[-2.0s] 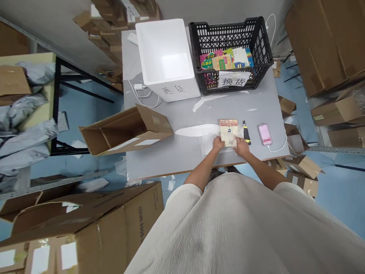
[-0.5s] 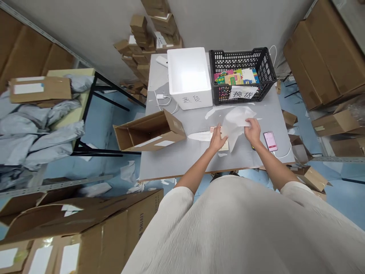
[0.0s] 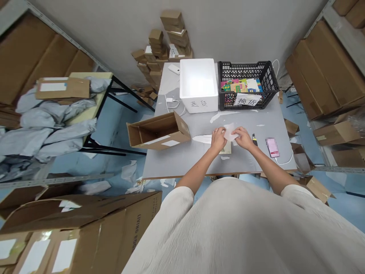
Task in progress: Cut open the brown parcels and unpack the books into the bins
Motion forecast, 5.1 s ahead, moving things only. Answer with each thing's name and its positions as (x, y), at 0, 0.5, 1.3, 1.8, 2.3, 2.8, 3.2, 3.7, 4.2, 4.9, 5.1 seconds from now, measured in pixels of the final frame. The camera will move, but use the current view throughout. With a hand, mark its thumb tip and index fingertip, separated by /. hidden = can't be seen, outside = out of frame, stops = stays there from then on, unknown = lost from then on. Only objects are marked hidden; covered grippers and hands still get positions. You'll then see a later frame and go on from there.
cream and blue paperback book: (226, 148) (226, 148) (226, 148) (226, 148) (226, 148) (223, 142) (223, 142) (230, 139) (225, 141) stops
white foam wrapping sheet: (230, 132) (216, 120) (164, 124) (168, 126) (158, 131) stops
left hand: (226, 136)/(229, 134) (210, 126)/(210, 114) (156, 132)/(160, 127) (159, 131)/(162, 126) (199, 133)/(204, 130) (219, 149)/(220, 144) (222, 154)/(221, 148) (224, 148)/(226, 145) (223, 144)/(221, 141) (221, 152)/(219, 147) (222, 153)/(219, 147)
right hand: (236, 137)/(231, 135) (219, 125)/(213, 125) (167, 126)/(163, 123) (172, 125)/(168, 126) (211, 128)/(207, 128) (231, 148)/(228, 144) (229, 149)/(229, 145) (233, 142)/(237, 141) (228, 147)/(229, 146) (231, 150)/(230, 146) (231, 149)/(231, 147)

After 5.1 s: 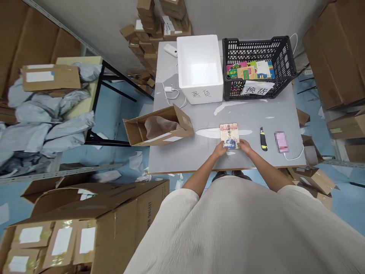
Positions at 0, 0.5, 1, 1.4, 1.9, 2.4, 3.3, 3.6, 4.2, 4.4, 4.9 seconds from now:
cream and blue paperback book: (230, 136) (230, 138) (243, 130) (233, 134) (232, 135) (233, 135) (226, 136) (225, 131) (218, 101) (216, 95) (202, 74)
left hand: (227, 148)/(224, 141) (227, 149)/(223, 143) (236, 140)/(239, 136) (231, 140)/(228, 136) (230, 144)/(229, 139) (232, 148)/(228, 142) (224, 142)/(222, 140) (220, 137)/(218, 134) (209, 115)/(206, 114) (206, 107)/(204, 107) (200, 94)/(192, 87)
right hand: (236, 143)/(236, 141) (235, 143)/(237, 143) (244, 137)/(247, 136) (238, 142)/(237, 141) (242, 145)/(240, 141) (239, 143)/(240, 143) (235, 146)/(235, 142) (232, 144)/(232, 142) (222, 113)/(224, 111) (219, 104)/(221, 104) (214, 91)/(216, 85)

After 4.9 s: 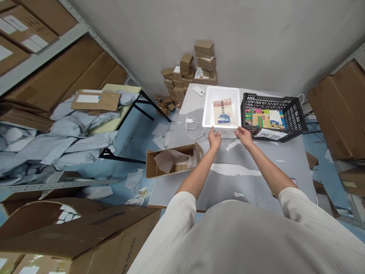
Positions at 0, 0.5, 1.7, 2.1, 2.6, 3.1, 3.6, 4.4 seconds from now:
open brown cardboard box: (174, 161) (174, 161) (182, 162) (195, 161) (241, 160) (315, 182) (364, 198) (351, 189)
right hand: (233, 132)/(235, 127) (229, 141)/(230, 139) (199, 174)/(202, 154) (211, 173)/(213, 156) (256, 178)/(261, 161) (328, 207)/(337, 192) outside (326, 206)/(322, 201)

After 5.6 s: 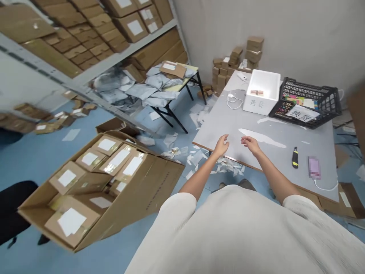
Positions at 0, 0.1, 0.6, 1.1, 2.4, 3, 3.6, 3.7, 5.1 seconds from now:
long brown parcel with white label: (132, 166) (132, 166) (132, 166) (132, 166) (133, 172) (115, 167) (128, 141) (146, 135) (238, 128)
left hand: (228, 143)/(229, 135) (222, 142)/(223, 134) (189, 145)/(187, 138) (150, 164)/(146, 159) (130, 180)/(128, 179) (109, 182)/(102, 180) (119, 157)/(111, 150) (137, 148)/(131, 141) (214, 127)/(215, 121)
right hand: (243, 141)/(242, 139) (236, 138)/(235, 137) (197, 135)/(197, 134) (156, 152)/(157, 150) (141, 162)/(143, 159) (128, 152)/(132, 147) (148, 132)/(151, 127) (164, 128)/(167, 123) (232, 127)/(232, 124)

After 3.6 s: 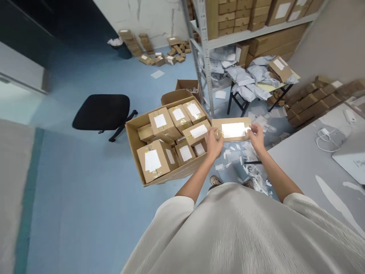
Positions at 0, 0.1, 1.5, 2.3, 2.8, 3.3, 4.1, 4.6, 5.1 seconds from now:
long brown parcel with white label: (232, 129) (247, 132) (324, 180) stops
long brown parcel with white label: (198, 132) (198, 132) (198, 132) (198, 132) (199, 131) (198, 137) (217, 116) (273, 129) (295, 151)
left hand: (219, 139)/(218, 130) (234, 139)/(234, 131) (298, 160)/(302, 153) (212, 140)/(212, 133) (198, 142)/(195, 134) (192, 146)/(190, 139) (209, 112)/(201, 97) (265, 127)/(268, 112) (289, 149)/(296, 138)
right hand: (248, 130)/(251, 126) (263, 135)/(265, 131) (318, 173)/(318, 169) (228, 137)/(225, 135) (212, 133)/(210, 131) (206, 134)/(204, 131) (229, 123)/(229, 121) (283, 139)/(283, 136) unknown

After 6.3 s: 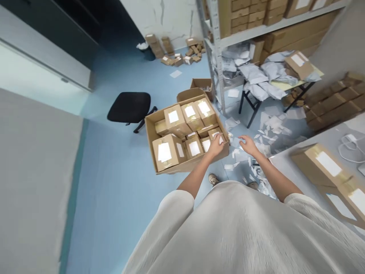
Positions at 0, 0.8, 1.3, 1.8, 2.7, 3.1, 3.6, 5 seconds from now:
wide brown parcel with white label: (165, 151) (168, 154) (169, 151) (181, 134) (280, 155) (290, 150) (303, 147) (322, 155)
left hand: (222, 144)/(224, 134) (169, 161)/(163, 154) (170, 160)/(166, 153) (179, 146)/(175, 137) (267, 162)/(271, 152) (278, 154)/(282, 147) (290, 150)/(297, 144) (312, 158)/(305, 147)
right hand: (240, 142)/(236, 139) (181, 158)/(180, 156) (177, 156)/(179, 153) (192, 141)/(193, 135) (284, 169)/(283, 164) (293, 162)/(291, 161) (302, 157)/(300, 158) (325, 166)/(322, 164)

